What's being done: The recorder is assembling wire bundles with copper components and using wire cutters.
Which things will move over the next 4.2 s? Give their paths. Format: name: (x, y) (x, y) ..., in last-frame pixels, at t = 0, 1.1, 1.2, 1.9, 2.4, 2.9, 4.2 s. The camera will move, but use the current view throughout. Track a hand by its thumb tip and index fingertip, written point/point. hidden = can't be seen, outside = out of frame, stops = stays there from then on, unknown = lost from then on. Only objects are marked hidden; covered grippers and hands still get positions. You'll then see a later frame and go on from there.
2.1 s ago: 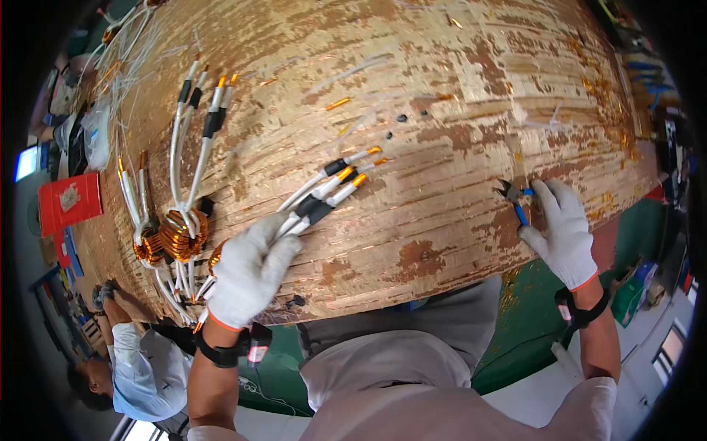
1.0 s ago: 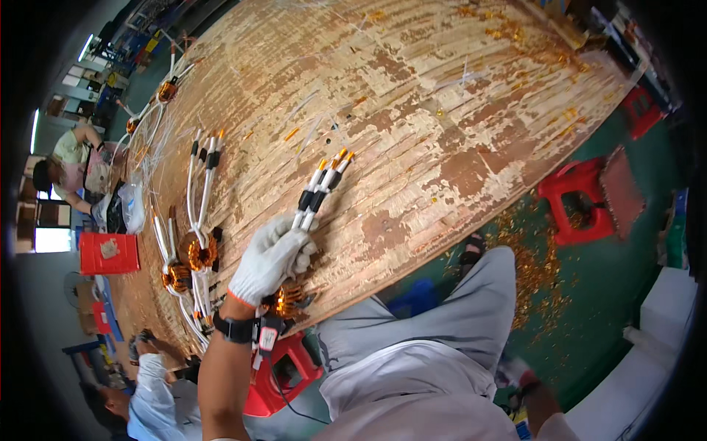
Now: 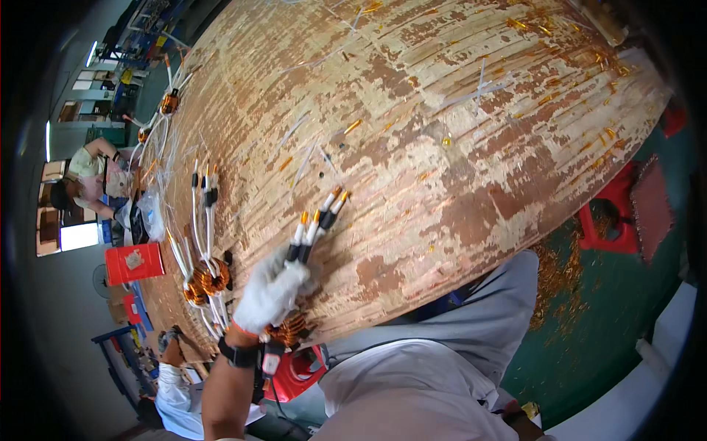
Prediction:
copper coil with white wire leads: (287, 327) (305, 333) (305, 333) (270, 332) (264, 336) (263, 339) (275, 325)
blue-handled wire cutters: hidden (427, 313) (426, 310) (419, 312) (417, 316) (410, 331) (410, 322)
left hand: (305, 265)/(309, 251) (381, 312)/(387, 307) (382, 309)/(386, 306) (390, 309)/(380, 305) (379, 316)/(376, 311) (381, 333)/(374, 322) (391, 311)/(380, 286)
right hand: (490, 389)/(491, 387) (417, 325)/(423, 290) (415, 321)/(421, 287) (403, 333)/(409, 297) (405, 321)/(401, 290) (393, 346)/(394, 309) (396, 336)/(399, 307)

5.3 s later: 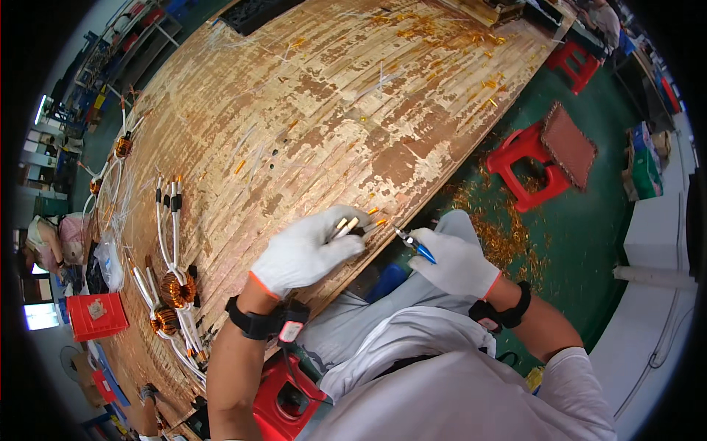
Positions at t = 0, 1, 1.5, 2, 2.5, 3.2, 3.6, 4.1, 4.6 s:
copper coil with white wire leads: (289, 284) (269, 286) (272, 289) (270, 288) (258, 299) (273, 282) stops
blue-handled wire cutters: (418, 246) (391, 227) (392, 233) (384, 241) (416, 246) (397, 241) (396, 245) (397, 247) (415, 219)
left hand: (361, 238)/(358, 227) (352, 223)/(346, 221) (357, 226)/(359, 239) (372, 238)/(347, 244) (371, 237)/(345, 220) (366, 231)/(360, 234) (366, 231)/(355, 237) (368, 242)/(363, 247) (373, 227)/(358, 225)
right hand: (413, 262)/(418, 243) (386, 236)/(382, 202) (384, 239)/(377, 209) (370, 259)/(369, 232) (412, 251)/(415, 233) (391, 249)/(391, 224) (385, 266)/(385, 250) (384, 258)/(379, 234) (395, 230)/(402, 216)

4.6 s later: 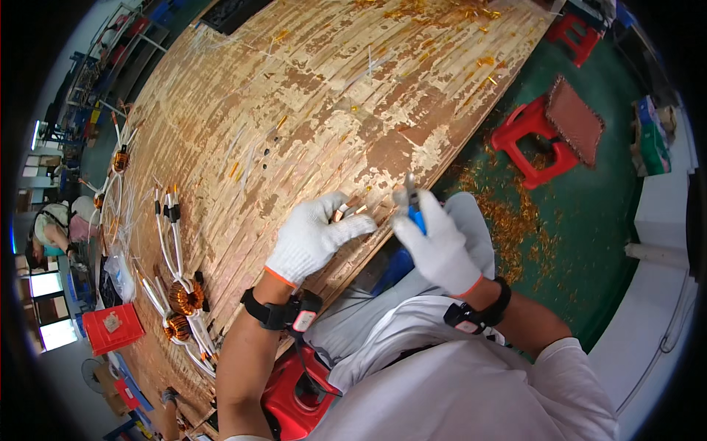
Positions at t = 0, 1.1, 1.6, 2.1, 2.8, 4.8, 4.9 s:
copper coil with white wire leads: (276, 287) (203, 338) (242, 302) (272, 309) (282, 319) (285, 313) (285, 314)
blue-handled wire cutters: (414, 212) (426, 222) (381, 246) (378, 175) (394, 194) (359, 245) (362, 243)
left hand: (370, 223)/(355, 221) (188, 270)/(185, 260) (175, 307)/(187, 300) (262, 353)/(273, 349) (298, 252)/(294, 241) (318, 240)/(327, 236) (315, 239)/(324, 235)
right hand: (393, 225)/(401, 208) (412, 240)/(411, 212) (368, 263)/(354, 255) (362, 190)/(361, 177) (382, 206)/(383, 191) (356, 255)/(353, 232) (357, 250)/(348, 225)

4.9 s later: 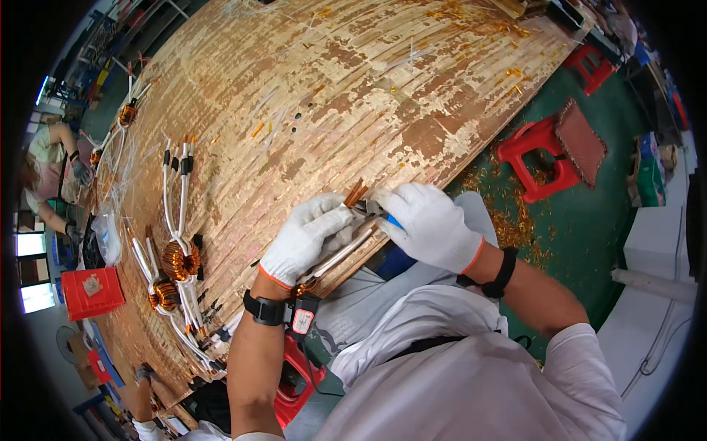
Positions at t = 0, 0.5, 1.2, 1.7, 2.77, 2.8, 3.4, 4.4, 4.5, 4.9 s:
copper coil with white wire leads: (298, 286) (276, 271) (274, 269) (275, 269) (274, 270) (273, 269) (278, 282) (279, 284) (286, 283) (289, 280)
blue-handled wire cutters: (389, 218) (387, 230) (387, 209) (381, 208) (391, 228) (389, 226) (406, 198) (417, 153) (404, 160) (382, 218)
left hand: (343, 208)/(350, 206) (363, 217)/(355, 223) (353, 208)/(350, 203) (352, 208)/(348, 203) (369, 222)/(355, 222) (367, 218)/(351, 222) (359, 207)/(370, 203) (342, 225)/(332, 212) (336, 222)/(332, 214) (330, 212)/(332, 205)
right hand: (383, 224)/(377, 198) (383, 250)/(382, 232) (385, 218)/(382, 188) (388, 209)/(377, 187) (382, 243)/(380, 222) (378, 240)/(378, 218) (403, 208)/(400, 182) (402, 165)/(402, 137) (394, 172)/(395, 145) (379, 236)/(376, 211)

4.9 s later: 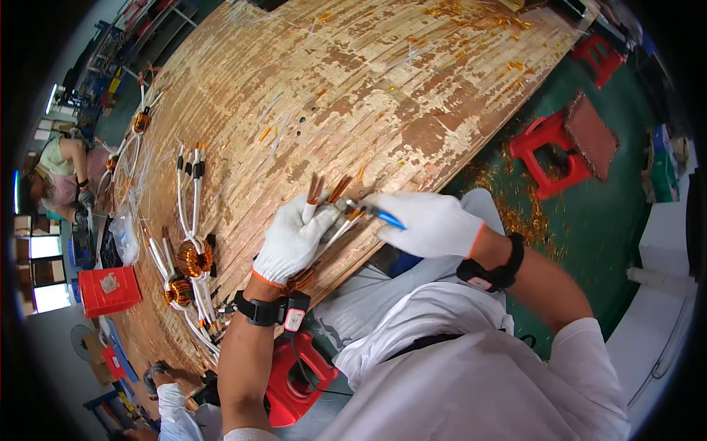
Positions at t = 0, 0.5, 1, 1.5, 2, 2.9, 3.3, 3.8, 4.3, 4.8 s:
copper coil with white wire leads: (294, 277) (296, 279) (294, 277) (295, 277) (280, 291) (297, 276) (295, 277) (292, 272) (290, 280) (282, 275)
blue-handled wire cutters: (383, 216) (379, 212) (377, 209) (380, 213) (379, 211) (405, 192) (382, 203) (383, 208) (389, 217) (418, 178)
left hand: (332, 212)/(336, 205) (336, 215)/(337, 208) (336, 213)/(338, 207) (337, 214)/(339, 207) (330, 221)/(342, 216) (347, 209)/(345, 203) (343, 209)/(340, 202) (350, 209)/(342, 214) (355, 221)/(349, 222) (346, 202)/(349, 210)
right hand: (380, 234)/(378, 210) (383, 225)/(374, 196) (376, 224)/(370, 197) (375, 226)/(371, 200) (372, 219)/(356, 189) (395, 200)/(398, 173) (386, 213)/(377, 182) (387, 221)/(381, 198) (385, 232)/(383, 212) (408, 187)/(408, 166)

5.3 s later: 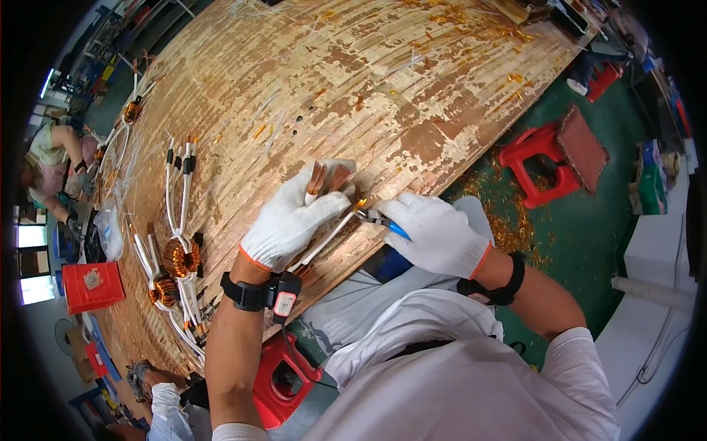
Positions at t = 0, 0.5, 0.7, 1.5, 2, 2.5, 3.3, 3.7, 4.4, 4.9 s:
copper coil with white wire leads: (282, 273) (292, 275) (293, 274) (290, 279) (293, 276) (295, 275) (295, 275) (293, 271) (289, 269) (277, 257)
blue-handled wire cutters: (390, 225) (390, 226) (385, 230) (388, 209) (391, 218) (379, 218) (401, 183) (382, 183) (393, 165) (393, 165)
left hand: (345, 198)/(350, 182) (351, 231)/(344, 224) (350, 228)/(344, 226) (356, 216)/(345, 207) (341, 213)/(333, 207) (350, 217)/(343, 220) (349, 214)/(355, 209) (353, 206)/(360, 199) (344, 210)/(341, 216) (355, 217)/(344, 191)
right hand: (390, 233)/(384, 210) (382, 236)/(380, 214) (378, 242)/(374, 223) (379, 220)/(385, 204) (389, 228)/(386, 204) (377, 223)/(375, 202) (394, 194)/(398, 165) (377, 190)/(376, 162) (373, 189)/(366, 171) (388, 199)/(384, 191)

